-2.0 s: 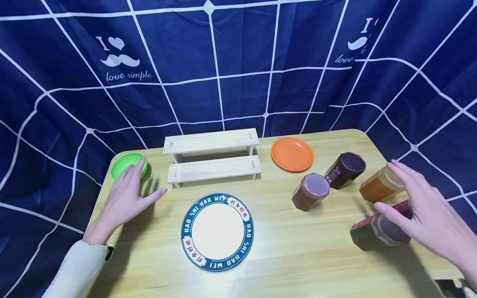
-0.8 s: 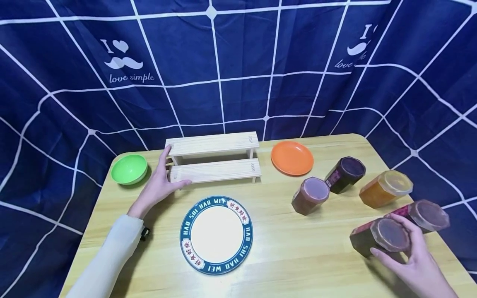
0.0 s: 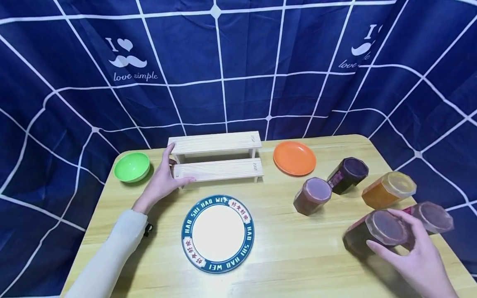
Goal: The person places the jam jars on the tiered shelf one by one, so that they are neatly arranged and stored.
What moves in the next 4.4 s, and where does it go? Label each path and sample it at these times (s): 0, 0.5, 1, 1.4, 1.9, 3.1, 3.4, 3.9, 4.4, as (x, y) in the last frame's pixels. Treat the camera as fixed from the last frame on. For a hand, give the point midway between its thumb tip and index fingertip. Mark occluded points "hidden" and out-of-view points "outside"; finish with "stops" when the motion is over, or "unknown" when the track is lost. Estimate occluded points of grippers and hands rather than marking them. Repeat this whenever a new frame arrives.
dark brown jam jar: (375, 232) (364, 207) (349, 179) (324, 159) (281, 143) (205, 129) (199, 129) stops
right hand: (389, 230) (381, 205) (367, 174) (340, 152) (293, 135) (212, 120) (205, 119) stops

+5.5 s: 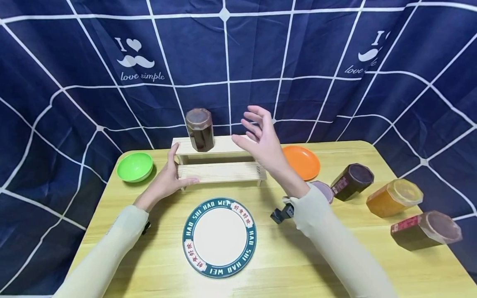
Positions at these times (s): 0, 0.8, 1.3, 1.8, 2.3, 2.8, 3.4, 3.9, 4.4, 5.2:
red jam jar with pale lid: (322, 194) (322, 194) (322, 194) (322, 194) (319, 202) (317, 200) (318, 197) (314, 187) (297, 166) (258, 138)
right hand: (249, 120) (297, 146) (326, 172) (333, 192) (326, 199) (325, 198) (327, 196) (323, 184) (307, 162) (267, 131)

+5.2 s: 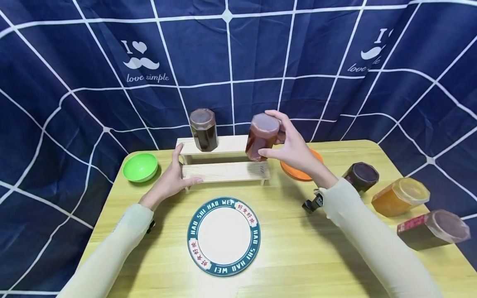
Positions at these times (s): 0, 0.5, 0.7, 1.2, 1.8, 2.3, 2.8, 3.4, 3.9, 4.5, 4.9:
red jam jar with pale lid: (262, 137) (249, 129) (246, 129) (242, 129) stops
right hand: (270, 131) (256, 123) (253, 123) (250, 122) (250, 121) (263, 120) (287, 127) (326, 133) (359, 148) (378, 167) (373, 178)

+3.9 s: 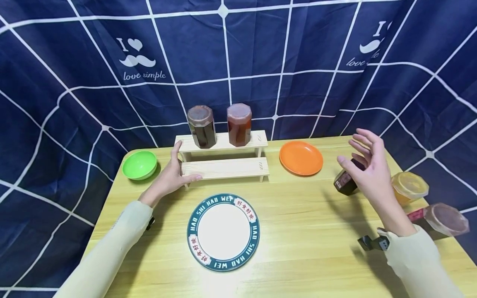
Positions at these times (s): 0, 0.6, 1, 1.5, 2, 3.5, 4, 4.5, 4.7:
dark purple jam jar: (351, 178) (351, 178) (356, 176) (356, 176) (353, 178) (327, 181) (301, 172) (269, 169) (257, 167)
right hand: (358, 143) (377, 162) (372, 173) (370, 173) (365, 176) (340, 175) (312, 167) (278, 163) (265, 161)

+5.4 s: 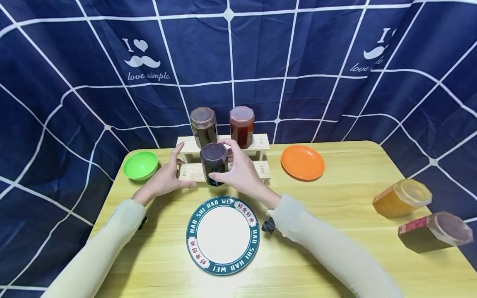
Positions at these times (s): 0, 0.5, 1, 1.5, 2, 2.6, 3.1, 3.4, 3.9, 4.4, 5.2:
dark purple jam jar: (215, 164) (205, 161) (200, 161) stops
right hand: (221, 158) (209, 155) (206, 156) (206, 156) (206, 156) (217, 157) (238, 154) (261, 152) (321, 153) (389, 155) unknown

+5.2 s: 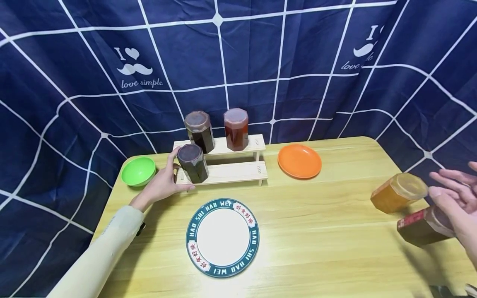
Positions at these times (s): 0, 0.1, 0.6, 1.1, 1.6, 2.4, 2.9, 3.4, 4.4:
reddish-brown jam jar with pink label: (425, 227) (425, 227) (425, 227) (425, 227) (438, 222) (431, 225) (425, 222) (415, 212) (350, 180)

